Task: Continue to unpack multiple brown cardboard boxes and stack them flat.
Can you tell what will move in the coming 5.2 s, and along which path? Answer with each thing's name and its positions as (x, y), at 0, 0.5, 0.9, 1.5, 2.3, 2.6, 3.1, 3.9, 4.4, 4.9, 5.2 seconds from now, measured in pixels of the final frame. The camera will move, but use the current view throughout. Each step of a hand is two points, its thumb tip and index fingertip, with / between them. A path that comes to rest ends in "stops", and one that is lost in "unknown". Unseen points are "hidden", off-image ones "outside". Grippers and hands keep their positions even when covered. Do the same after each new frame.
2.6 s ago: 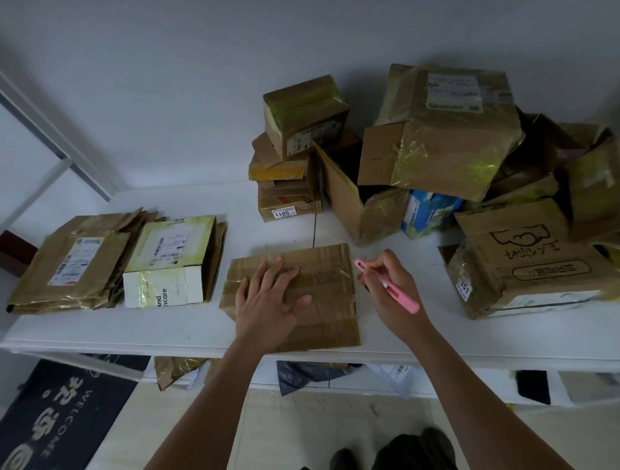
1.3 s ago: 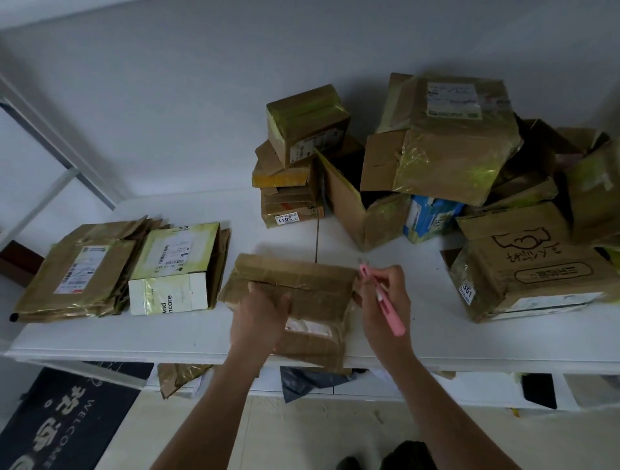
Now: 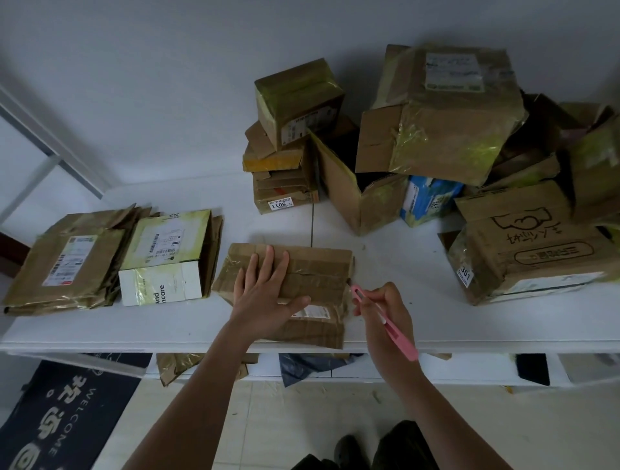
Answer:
pink utility knife: (387, 325) (409, 306) (392, 288) stops
plain brown cardboard box: (288, 293) (288, 292) (287, 294) (275, 296) (288, 291) (284, 300) (288, 296) (272, 288) (283, 276) (280, 322) (289, 323)
left hand: (307, 294)/(283, 247) (309, 285)/(283, 247) (304, 283)/(284, 249) (264, 289)/(261, 291) (260, 297)/(257, 297) (262, 291)/(247, 283) (286, 277)/(247, 264) (242, 293)/(189, 265) (215, 280)/(212, 264) (219, 343)/(217, 343) (223, 354)/(215, 353)
right hand: (361, 297)/(364, 304) (391, 287)/(390, 280) (375, 261)/(365, 236) (278, 294)/(300, 285) (324, 261)/(319, 268) (321, 300)/(325, 311) (322, 307)/(326, 315) (330, 261)/(305, 242) (316, 271)/(351, 210) (352, 335)/(319, 326) (310, 348)/(312, 308)

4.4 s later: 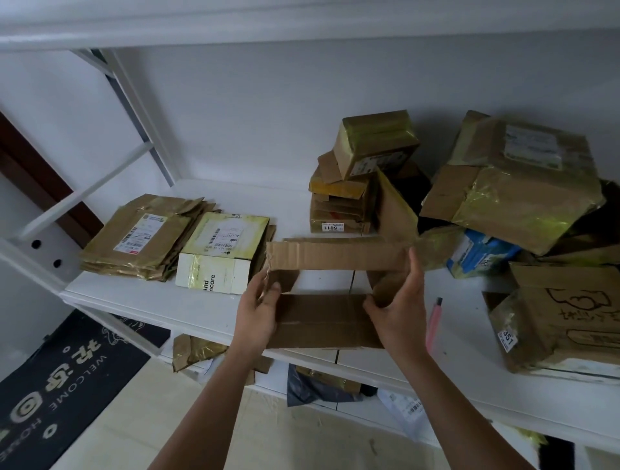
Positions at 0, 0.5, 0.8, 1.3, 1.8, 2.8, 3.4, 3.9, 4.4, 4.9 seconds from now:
plain brown cardboard box: (331, 294) (313, 337) (320, 340) (298, 274) (259, 265) (151, 236) (145, 223) stops
yellow-taped cardboard box with white shipping label: (518, 180) (518, 180) (518, 180) (518, 180) (518, 180) (518, 180) (518, 180) (518, 180) (510, 178) (513, 167)
left hand: (273, 281)/(272, 267) (255, 341)/(250, 341) (255, 353)/(246, 350) (244, 314)/(247, 308) (199, 315)/(203, 311) (98, 260)/(106, 250) (137, 238)/(122, 213) (309, 256)/(300, 225) (413, 220)/(397, 191) (459, 181)/(453, 180)
right hand: (365, 297)/(412, 248) (383, 368)/(352, 350) (338, 369)/(346, 331) (320, 317)/(357, 274) (283, 297)/(292, 247) (155, 257)/(164, 241) (170, 247)/(183, 222) (377, 249)/(400, 217) (532, 209)/(596, 183) (597, 229)/(618, 208)

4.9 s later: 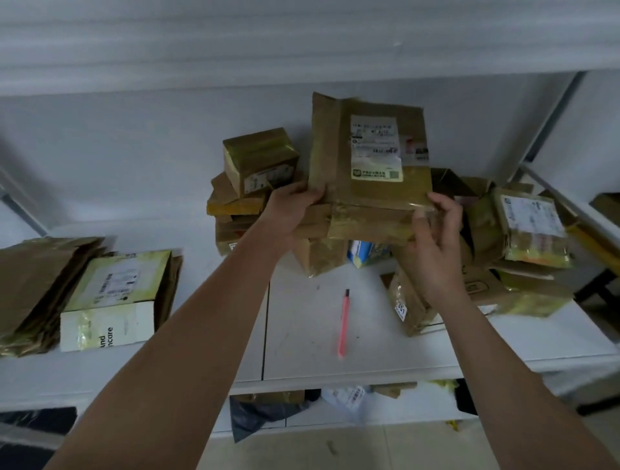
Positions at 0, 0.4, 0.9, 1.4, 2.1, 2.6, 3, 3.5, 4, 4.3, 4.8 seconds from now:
pink utility knife: (344, 324) (344, 324) (344, 324) (344, 324) (346, 306) (285, 242) (278, 254) (275, 260) (318, 298) (354, 325) (364, 336)
yellow-taped cardboard box with white shipping label: (370, 170) (350, 199) (315, 336) (321, 315) (283, 307) (282, 303) (269, 305) (269, 310) (278, 314) (288, 315) (289, 315)
left hand: (324, 188)/(323, 187) (248, 249)/(246, 240) (269, 387)/(261, 392) (266, 310)/(236, 294) (251, 309)/(228, 284) (260, 301)/(237, 280) (266, 299)/(241, 278) (264, 300)/(241, 278) (264, 302)/(240, 279) (266, 301)/(239, 280) (269, 300)/(233, 270)
right hand: (419, 210)/(429, 192) (375, 199)/(366, 176) (309, 304)/(290, 290) (331, 287)/(317, 279) (351, 298)/(347, 289) (269, 243)/(269, 243) (265, 248)/(270, 256) (262, 256)/(271, 262) (298, 297)/(313, 304) (327, 318)/(343, 331) (351, 317)/(349, 323)

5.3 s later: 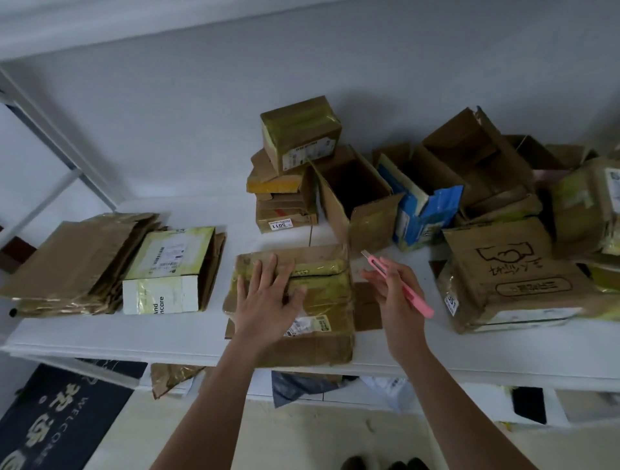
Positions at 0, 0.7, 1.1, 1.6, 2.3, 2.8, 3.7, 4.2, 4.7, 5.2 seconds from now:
pink utility knife: (399, 285) (390, 281) (385, 282) (390, 299) (393, 322) (361, 318) (377, 283) (370, 284) (377, 309) (401, 312)
yellow-taped cardboard box with white shipping label: (295, 303) (294, 303) (294, 303) (294, 301) (302, 305) (281, 294) (282, 284) stops
left hand: (306, 283)/(292, 256) (320, 300)/(291, 255) (321, 300)/(292, 255) (321, 299)/(291, 255) (288, 269)/(269, 241) (251, 277)/(238, 267) (316, 300)/(281, 260) (315, 296)/(281, 259) (316, 296)/(282, 259) (315, 302)/(282, 263)
right hand: (388, 268)/(379, 262) (367, 261)/(367, 270) (364, 263)/(365, 270) (364, 280)/(367, 289) (371, 298)/(371, 301) (345, 293)/(343, 296) (360, 263)/(359, 268) (350, 264)/(352, 273) (350, 290)/(354, 299) (390, 308)/(392, 293)

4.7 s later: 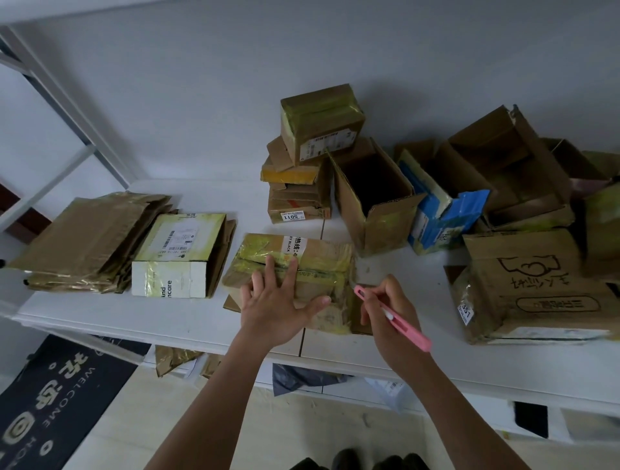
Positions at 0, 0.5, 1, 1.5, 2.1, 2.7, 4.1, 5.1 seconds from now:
pink utility knife: (392, 318) (412, 318) (403, 318) stops
yellow-taped cardboard box with white shipping label: (293, 281) (295, 283) (295, 290) (284, 316) (285, 312) (289, 316) (277, 323) (264, 344)
left hand: (327, 296)/(293, 254) (325, 302)/(293, 258) (296, 296)/(269, 268) (268, 305)/(241, 289) (263, 310)/(237, 290) (288, 296)/(243, 276) (241, 320)/(176, 281) (210, 374)/(191, 363)
right hand: (363, 293)/(366, 303) (400, 313)/(404, 297) (328, 270)/(321, 243) (295, 299)/(303, 282) (301, 274)/(318, 287) (326, 307)/(323, 312) (301, 313)/(333, 244) (299, 344)/(290, 340)

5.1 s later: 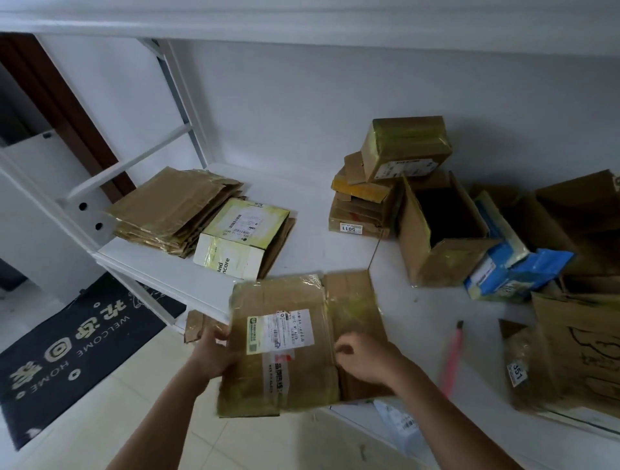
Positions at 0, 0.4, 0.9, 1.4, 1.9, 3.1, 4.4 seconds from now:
yellow-taped cardboard box with white shipping label: (302, 341) (307, 334) (300, 300) (237, 261) (96, 180) (112, 186) (173, 197)
open brown cardboard box: (443, 231) (443, 231) (443, 231) (443, 231) (443, 231) (443, 231) (393, 268)
left hand: (248, 353)/(232, 338) (245, 356)/(250, 355) (250, 324)/(256, 317) (239, 307)/(243, 296) (95, 210)/(95, 211) (155, 222)/(163, 198) (332, 270)/(321, 256)
right hand: (337, 352)/(327, 345) (316, 364)/(333, 318) (335, 333)/(367, 293) (298, 297)/(326, 242) (173, 215)/(196, 178) (194, 226)/(202, 209) (440, 280)/(436, 298)

